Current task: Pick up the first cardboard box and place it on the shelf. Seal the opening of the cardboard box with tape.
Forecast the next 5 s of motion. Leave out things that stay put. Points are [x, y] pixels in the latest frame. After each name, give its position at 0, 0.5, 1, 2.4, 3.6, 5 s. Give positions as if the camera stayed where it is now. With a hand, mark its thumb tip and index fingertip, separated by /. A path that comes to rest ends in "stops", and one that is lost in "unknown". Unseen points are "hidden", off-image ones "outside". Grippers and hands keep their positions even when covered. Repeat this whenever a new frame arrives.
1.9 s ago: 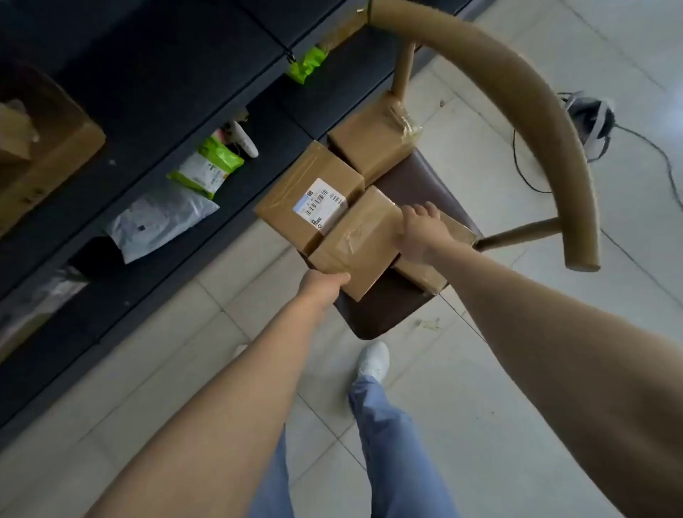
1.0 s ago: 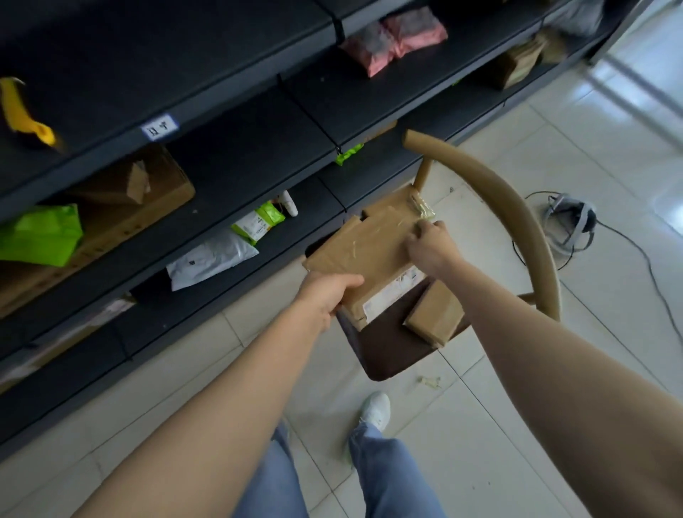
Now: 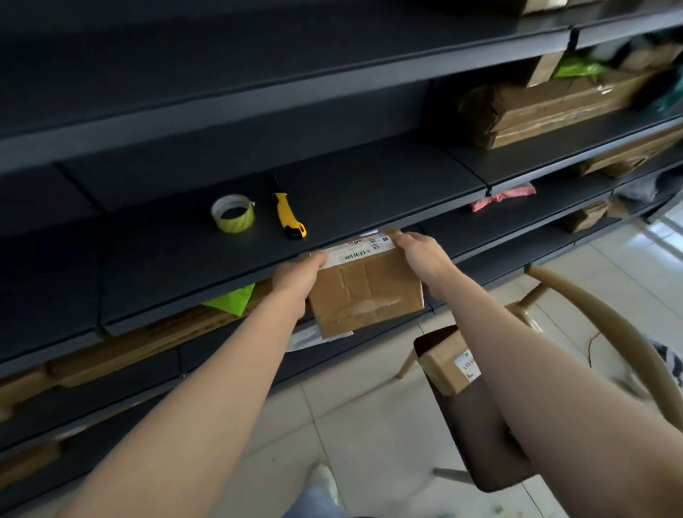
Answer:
brown cardboard box: [364, 286] [271, 286] [188, 285] [151, 250] [153, 249] [162, 254]
left hand: [327, 252]/[315, 265] [239, 256]/[224, 268] [126, 287]/[123, 300] [123, 240]/[94, 251] [139, 239]/[99, 257] [135, 247]/[93, 263]
right hand: [395, 229]/[399, 234] [284, 249]/[312, 241] [205, 246]/[229, 241] [160, 235]/[207, 214] [166, 236]/[206, 214] [236, 219]/[253, 218]

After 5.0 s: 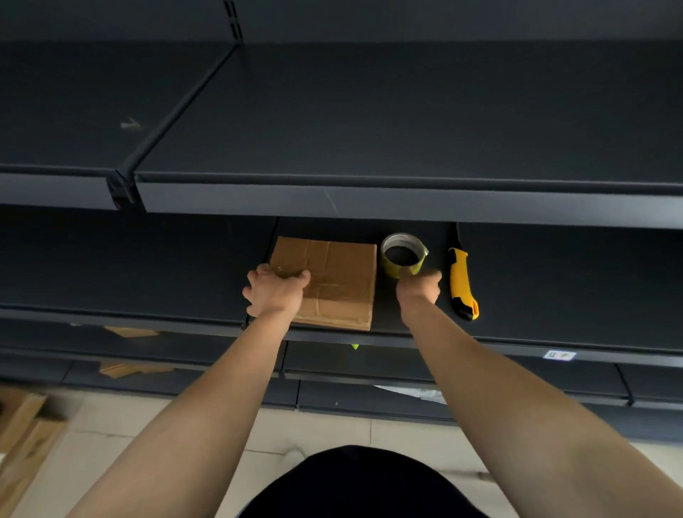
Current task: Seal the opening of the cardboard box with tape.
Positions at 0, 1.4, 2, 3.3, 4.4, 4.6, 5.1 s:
yellow-green tape roll: [403, 255] [371, 270] [361, 284] [440, 306] [410, 308] stops
left hand: [305, 268]/[264, 266] [329, 261]/[340, 265] [318, 279]/[325, 275] [283, 247]/[279, 256] [278, 261]/[269, 273] [274, 260]/[260, 267] [268, 256]/[274, 270]
right hand: [406, 270]/[421, 272] [363, 286]/[352, 282] [345, 273]/[346, 280] [387, 270]/[430, 295] [373, 284]/[400, 298] [371, 284]/[398, 298] [370, 284]/[394, 300]

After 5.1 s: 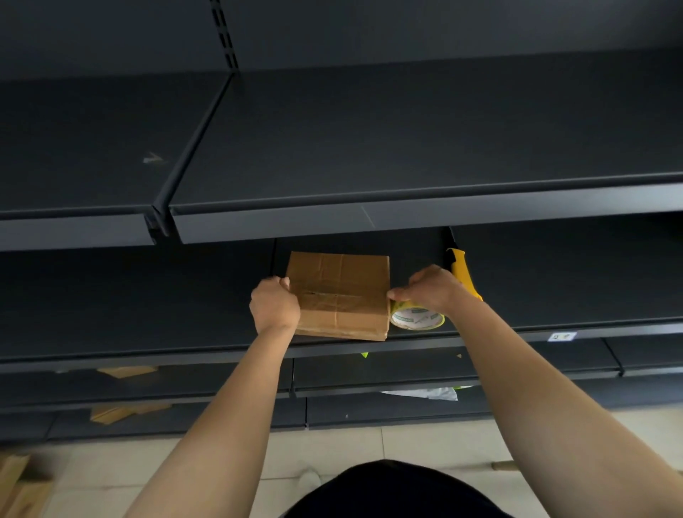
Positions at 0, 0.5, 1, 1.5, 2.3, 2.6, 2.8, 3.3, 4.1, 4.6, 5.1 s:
brown cardboard box: [338, 296] [340, 295] [349, 297] [349, 287] [350, 274] [352, 272] [356, 270] [353, 268] [349, 267] [353, 266] [355, 267]
yellow-green tape roll: [417, 312] [417, 312] [417, 312] [414, 325] [365, 336] [356, 333] [354, 330] [350, 325] [339, 333] [342, 326] [331, 323]
yellow and black utility knife: [461, 271] [461, 271] [461, 271] [461, 271] [461, 271] [463, 271] [445, 286] [420, 291] [381, 291] [412, 291] [411, 302]
left hand: [280, 275]/[287, 288] [313, 279]/[301, 294] [353, 273]/[344, 270] [384, 301]/[359, 274] [359, 307]/[358, 313] [352, 302]/[348, 314] [352, 298]/[337, 309] [347, 299]/[335, 300] [341, 300]/[333, 301] [332, 292]/[326, 298] [330, 288]/[322, 291]
right hand: [384, 291]/[409, 303] [383, 293]/[406, 303] [383, 289]/[409, 302] [382, 295]/[411, 308] [431, 270]/[443, 267] [458, 293]/[475, 272] [449, 296]/[463, 286] [400, 283]/[399, 278] [381, 297]/[367, 281] [412, 298]/[391, 280] [420, 319]/[393, 288]

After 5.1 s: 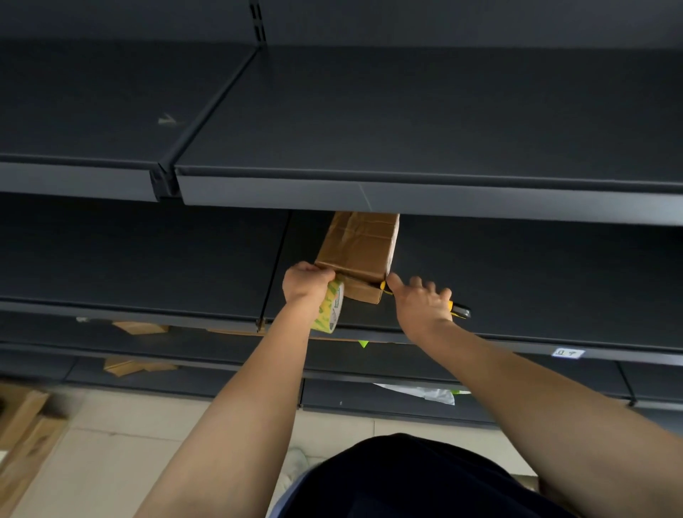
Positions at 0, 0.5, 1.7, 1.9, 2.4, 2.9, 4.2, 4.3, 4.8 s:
brown cardboard box: [359, 253] [357, 250] [351, 253] [350, 253] [350, 250] [350, 250] [357, 252] [356, 253] [339, 262]
yellow-green tape roll: [329, 305] [316, 306] [310, 309] [294, 311] [324, 312] [405, 306] [552, 304] stops
yellow and black utility knife: [411, 296] [440, 325] [462, 299] stops
left hand: [332, 272]/[324, 273] [324, 270]/[317, 272] [326, 285]/[318, 278] [313, 282]/[304, 281] [324, 279]/[322, 281] [388, 294]/[381, 294] [364, 283]/[353, 255] [366, 277]/[363, 257] [318, 250]/[292, 242]
right hand: [419, 313]/[395, 280] [435, 333]/[418, 302] [351, 275]/[340, 250] [354, 269]/[344, 248] [315, 298]/[322, 310] [402, 301]/[399, 310] [507, 301]/[517, 286] [463, 280]/[468, 270] [360, 261]/[372, 270]

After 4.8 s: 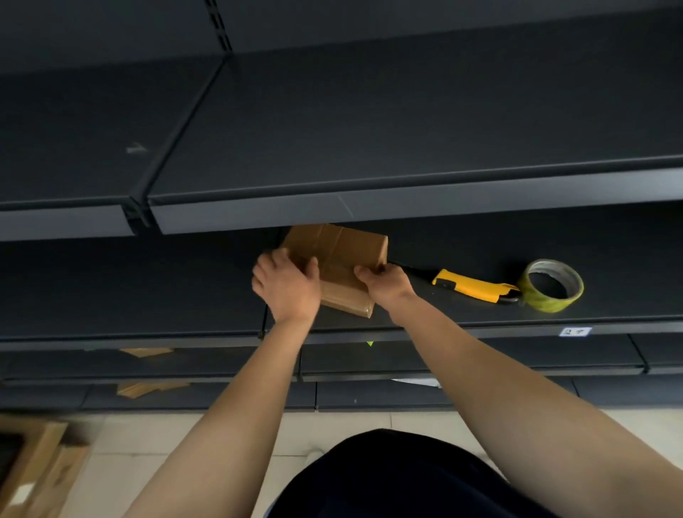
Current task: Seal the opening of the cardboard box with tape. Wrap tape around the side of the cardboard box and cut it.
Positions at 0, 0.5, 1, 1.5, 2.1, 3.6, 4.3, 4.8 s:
brown cardboard box: [334, 267] [323, 271] [317, 269] [339, 266] [330, 281] stops
yellow-green tape roll: [551, 285] [551, 285] [551, 285] [551, 285] [551, 285] [482, 268] [406, 268] [414, 285]
left hand: [311, 258]/[284, 252] [308, 258]/[267, 257] [300, 259]/[269, 262] [309, 257]/[276, 268] [318, 266]/[263, 271] [474, 273]/[468, 276] [353, 257]/[356, 260] [257, 265]/[259, 270]
right hand: [355, 263]/[369, 270] [357, 263]/[360, 266] [361, 254]/[363, 254] [374, 242]/[394, 243] [528, 302]/[546, 298] [486, 270]/[477, 262] [382, 266]/[413, 270] [372, 271]/[414, 280]

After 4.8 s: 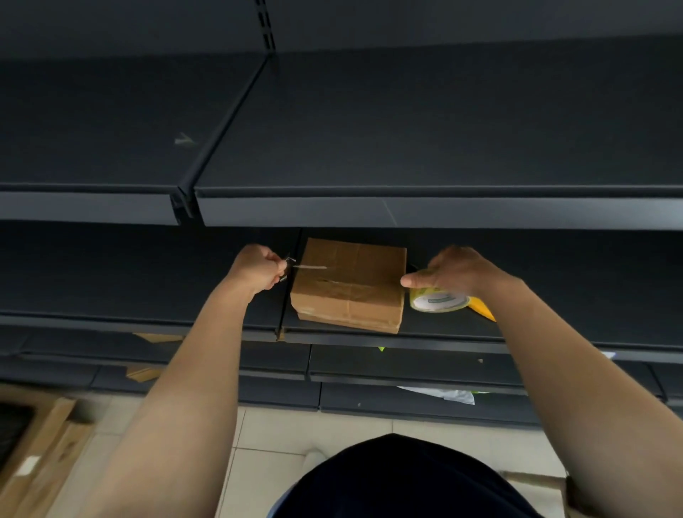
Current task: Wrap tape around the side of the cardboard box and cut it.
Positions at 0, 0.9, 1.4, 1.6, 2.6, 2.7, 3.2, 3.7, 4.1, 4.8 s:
brown cardboard box: [350, 284] [350, 284] [349, 284] [350, 284] [344, 281] [342, 279] [344, 276] [362, 283] [359, 272] [337, 280]
yellow-green tape roll: [439, 295] [429, 295] [428, 301] [433, 309] [431, 341] [426, 346] [410, 349] [400, 306] [423, 338] [376, 318]
left hand: [281, 262]/[283, 267] [278, 283]/[288, 275] [335, 268]/[300, 271] [334, 269]/[301, 272] [393, 299]/[341, 268] [387, 302]/[347, 270] [385, 299]/[352, 275] [356, 245]/[352, 273] [350, 224]/[332, 259] [297, 233]/[289, 247]
right hand: [397, 278]/[439, 289] [393, 284]/[416, 293] [398, 285]/[428, 301] [404, 292]/[432, 305] [397, 306]/[433, 329] [399, 311]/[425, 330] [396, 327]/[402, 344] [373, 254]/[375, 283] [398, 279]/[409, 326] [345, 271]/[372, 307]

